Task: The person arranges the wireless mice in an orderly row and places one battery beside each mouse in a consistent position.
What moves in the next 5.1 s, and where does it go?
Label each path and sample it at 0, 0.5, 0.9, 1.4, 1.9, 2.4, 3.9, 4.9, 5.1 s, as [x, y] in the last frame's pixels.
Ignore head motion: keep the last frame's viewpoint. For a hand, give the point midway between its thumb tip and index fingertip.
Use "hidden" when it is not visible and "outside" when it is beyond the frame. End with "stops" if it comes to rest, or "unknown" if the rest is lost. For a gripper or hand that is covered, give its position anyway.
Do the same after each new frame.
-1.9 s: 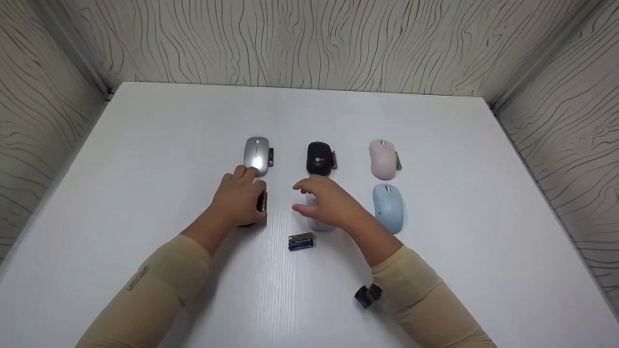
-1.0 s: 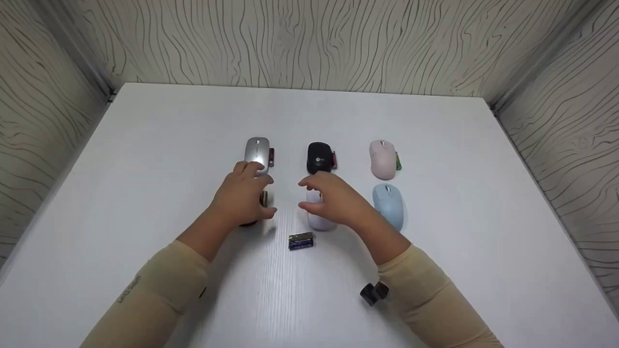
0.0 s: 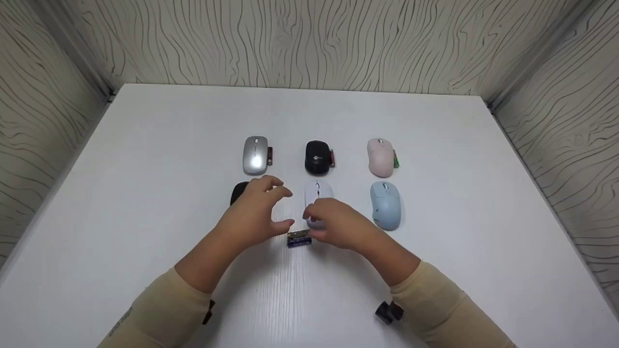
purple battery: [299, 243] [299, 243] [298, 252] [293, 263] [290, 271] [291, 270] [338, 196] [334, 199] [334, 199]
left hand: [299, 217] [298, 219] [298, 220] [297, 222] [299, 225] [298, 225] [319, 198] stops
right hand: [314, 235] [314, 250] [308, 259] [302, 268] [298, 281] [301, 281] [343, 209] stops

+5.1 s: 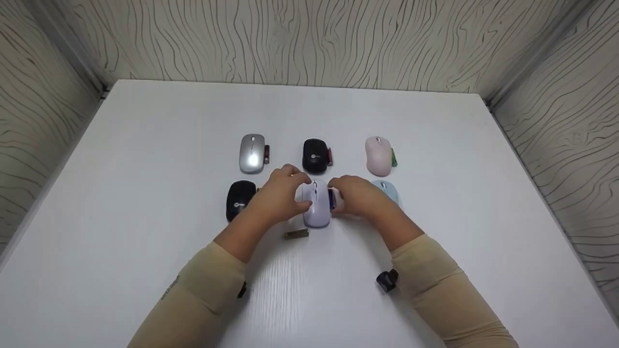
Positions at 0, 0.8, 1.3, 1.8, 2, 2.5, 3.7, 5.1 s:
gold battery: [297, 234] [297, 234] [297, 234] [296, 242] [294, 243] [295, 245] [314, 225] [404, 190]
left hand: [318, 202] [298, 207] [287, 218] [288, 220] [287, 221] [287, 221] [298, 214] [363, 198]
right hand: [337, 210] [321, 222] [312, 233] [310, 250] [309, 253] [305, 251] [322, 237] [410, 201]

